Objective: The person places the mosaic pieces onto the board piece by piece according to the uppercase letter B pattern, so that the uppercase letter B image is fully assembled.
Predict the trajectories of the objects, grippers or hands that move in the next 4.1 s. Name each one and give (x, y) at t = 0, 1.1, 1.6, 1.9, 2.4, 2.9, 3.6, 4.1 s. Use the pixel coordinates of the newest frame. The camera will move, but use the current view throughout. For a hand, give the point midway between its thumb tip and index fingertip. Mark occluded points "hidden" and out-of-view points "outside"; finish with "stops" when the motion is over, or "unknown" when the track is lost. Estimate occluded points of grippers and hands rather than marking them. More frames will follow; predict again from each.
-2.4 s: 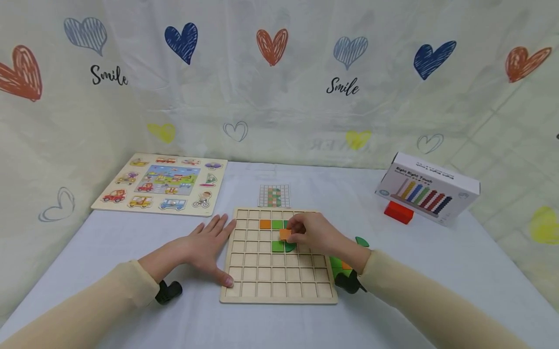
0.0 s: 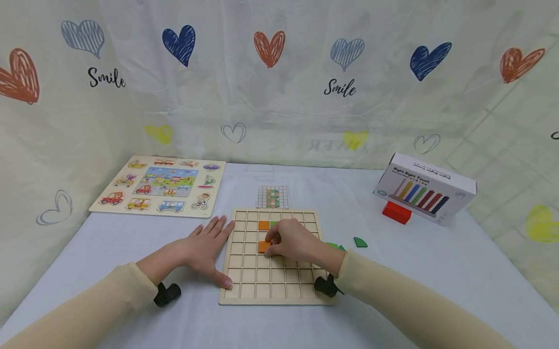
light green square tile: (332, 245) (332, 245) (332, 245) (332, 245) (332, 247) (331, 241) (275, 234) (263, 235)
right hand: (272, 251) (273, 245) (326, 226) (346, 236) (336, 250) (338, 245) (281, 237) (268, 239)

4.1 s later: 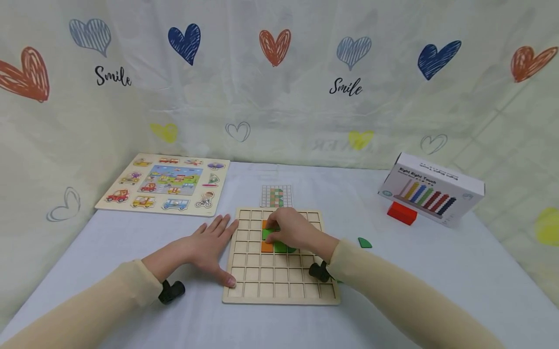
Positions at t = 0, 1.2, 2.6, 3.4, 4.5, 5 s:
right hand: (271, 238) (272, 239) (354, 251) (364, 266) (361, 284) (357, 276)

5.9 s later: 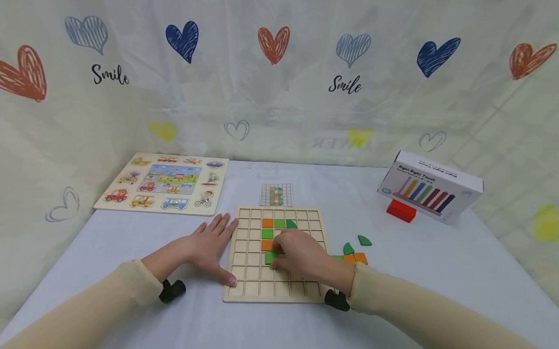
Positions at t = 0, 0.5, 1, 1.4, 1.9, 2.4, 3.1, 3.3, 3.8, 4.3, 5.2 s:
orange square tile: (349, 258) (349, 258) (349, 258) (349, 258) (349, 258) (349, 258) (349, 258) (349, 258) (349, 261) (343, 253) (270, 272)
right hand: (280, 264) (276, 265) (275, 264) (274, 263) (274, 264) (288, 257) (349, 255) (352, 262) (355, 266) (348, 259) (277, 276)

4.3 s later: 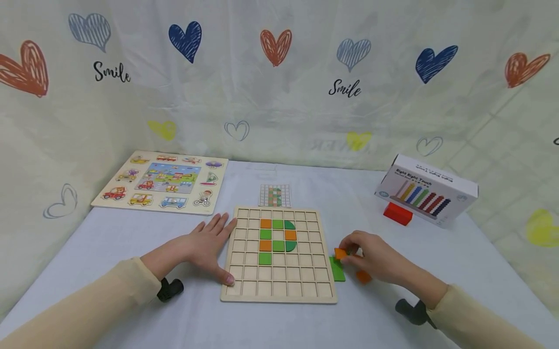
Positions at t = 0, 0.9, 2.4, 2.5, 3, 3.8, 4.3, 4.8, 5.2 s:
orange square tile: (341, 254) (268, 272) (265, 270) (270, 258) (279, 258) stops
right hand: (346, 260) (275, 276) (275, 269) (280, 261) (287, 258) (295, 258) (339, 262) (345, 282) (348, 279)

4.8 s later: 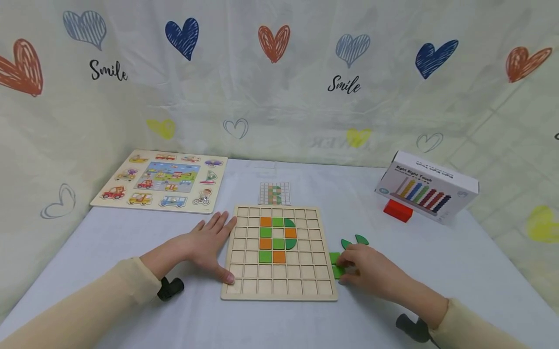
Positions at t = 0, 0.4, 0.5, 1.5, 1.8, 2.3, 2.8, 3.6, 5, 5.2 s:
light green square tile: (339, 271) (341, 270) (342, 268) (303, 247) (333, 232) (335, 239) stops
dark green quarter-circle tile: (361, 239) (361, 239) (361, 239) hidden hidden hidden (360, 238) (332, 237) (291, 257) (291, 256)
right hand: (345, 279) (348, 276) (349, 274) (312, 251) (339, 239) (351, 237) (367, 242) (340, 239) (300, 258) (301, 259)

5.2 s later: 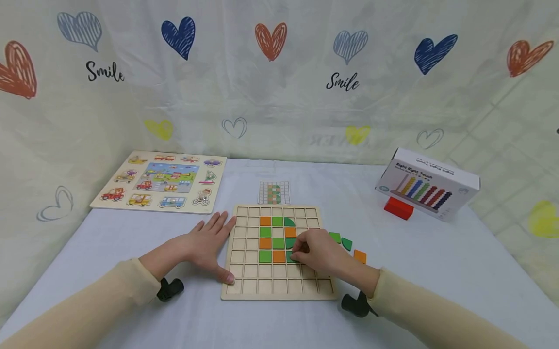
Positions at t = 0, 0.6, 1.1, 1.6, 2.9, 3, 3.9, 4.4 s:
orange square tile: (360, 256) (360, 256) (360, 256) (360, 251) (282, 265) (275, 267) (264, 271) (264, 271)
right hand: (300, 259) (322, 246) (359, 244) (364, 255) (289, 269) (282, 270) (270, 276) (271, 275)

